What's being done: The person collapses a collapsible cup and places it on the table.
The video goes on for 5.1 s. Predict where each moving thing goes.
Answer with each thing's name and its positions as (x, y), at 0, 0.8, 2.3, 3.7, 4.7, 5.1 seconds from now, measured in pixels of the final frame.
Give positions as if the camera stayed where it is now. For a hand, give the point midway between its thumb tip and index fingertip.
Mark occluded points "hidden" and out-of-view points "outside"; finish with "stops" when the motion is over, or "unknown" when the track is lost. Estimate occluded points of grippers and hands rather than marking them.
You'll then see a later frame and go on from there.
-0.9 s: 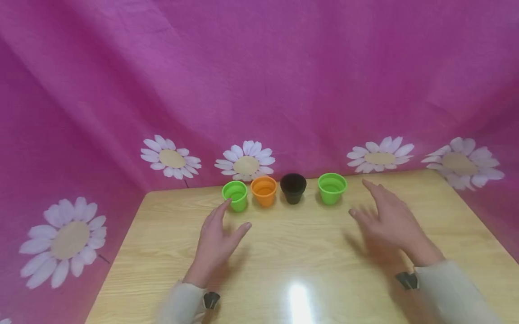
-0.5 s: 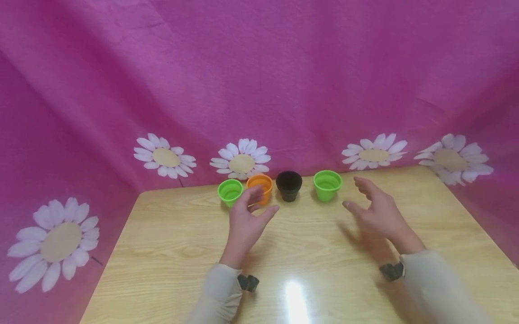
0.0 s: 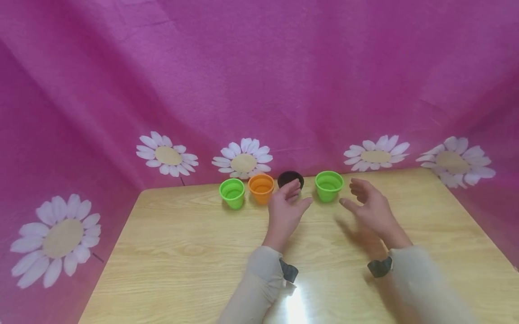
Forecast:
green collapsible cup: (328, 185) (328, 185) (322, 188) (282, 201) (285, 216) (286, 212)
left hand: (307, 188) (325, 186) (316, 187) (278, 205) stops
right hand: (346, 188) (340, 185) (329, 187) (293, 195) stops

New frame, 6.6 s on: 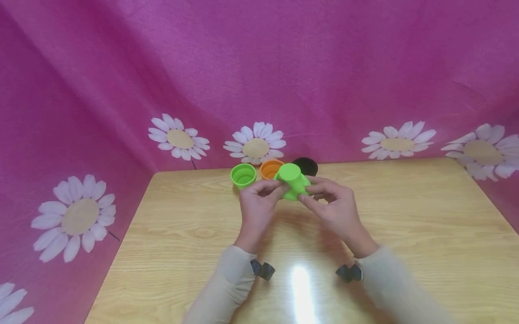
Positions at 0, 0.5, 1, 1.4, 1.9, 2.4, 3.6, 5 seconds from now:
right hand: (304, 192) (301, 191) (304, 186) (309, 184) (310, 176) (316, 181) (308, 180) (310, 181)

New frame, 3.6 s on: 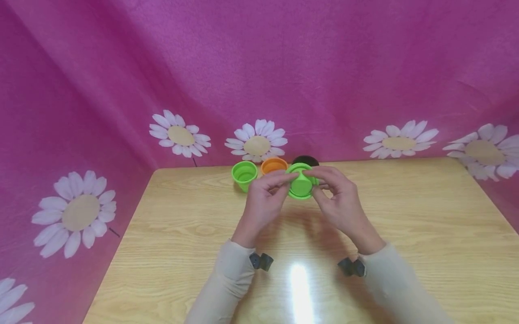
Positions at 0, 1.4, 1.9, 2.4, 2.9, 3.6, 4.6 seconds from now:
left hand: (296, 177) (296, 177) (296, 179) (286, 171) (286, 178) (286, 174) (298, 177)

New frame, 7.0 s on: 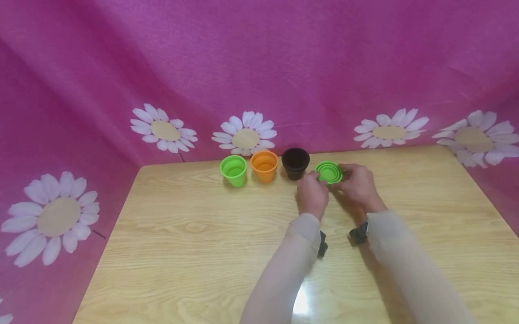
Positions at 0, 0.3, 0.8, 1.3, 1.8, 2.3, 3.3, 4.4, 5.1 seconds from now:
black collapsible cup: (295, 163) (295, 163) (295, 163) (295, 163) (298, 163) (299, 166) (298, 179) (294, 201) (301, 187)
left hand: (323, 176) (323, 178) (321, 183) (298, 176) (297, 166) (297, 165) (292, 178) (290, 178) (290, 188)
right hand: (335, 176) (332, 177) (336, 175) (319, 166) (305, 161) (308, 161) (307, 178) (303, 178) (307, 171)

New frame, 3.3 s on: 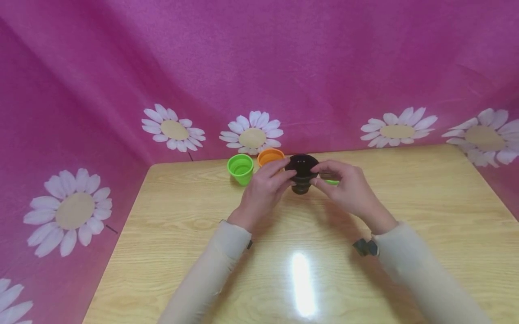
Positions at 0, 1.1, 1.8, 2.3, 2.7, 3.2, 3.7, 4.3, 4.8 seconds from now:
black collapsible cup: (302, 173) (301, 191) (307, 179) (301, 180) (293, 173) stops
left hand: (297, 176) (295, 176) (296, 186) (294, 180) (289, 172) (288, 167) (294, 172) (294, 175) (287, 169)
right hand: (313, 176) (309, 176) (313, 169) (310, 169) (310, 177) (303, 176) (302, 175) (305, 174) (311, 171)

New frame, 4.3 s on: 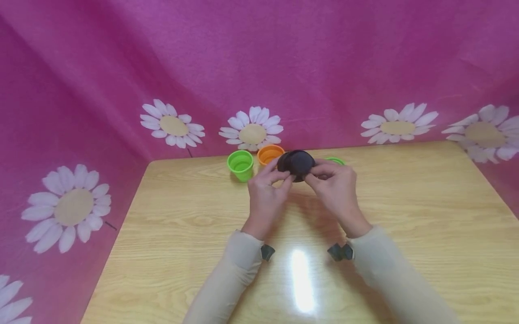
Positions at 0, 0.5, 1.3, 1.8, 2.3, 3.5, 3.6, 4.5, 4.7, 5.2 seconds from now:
left hand: (295, 172) (287, 165) (289, 163) (287, 165) (290, 162) (293, 167) (292, 168) (282, 165) (285, 166) (287, 164)
right hand: (306, 171) (311, 168) (311, 163) (313, 162) (309, 161) (307, 165) (306, 166) (313, 160) stops

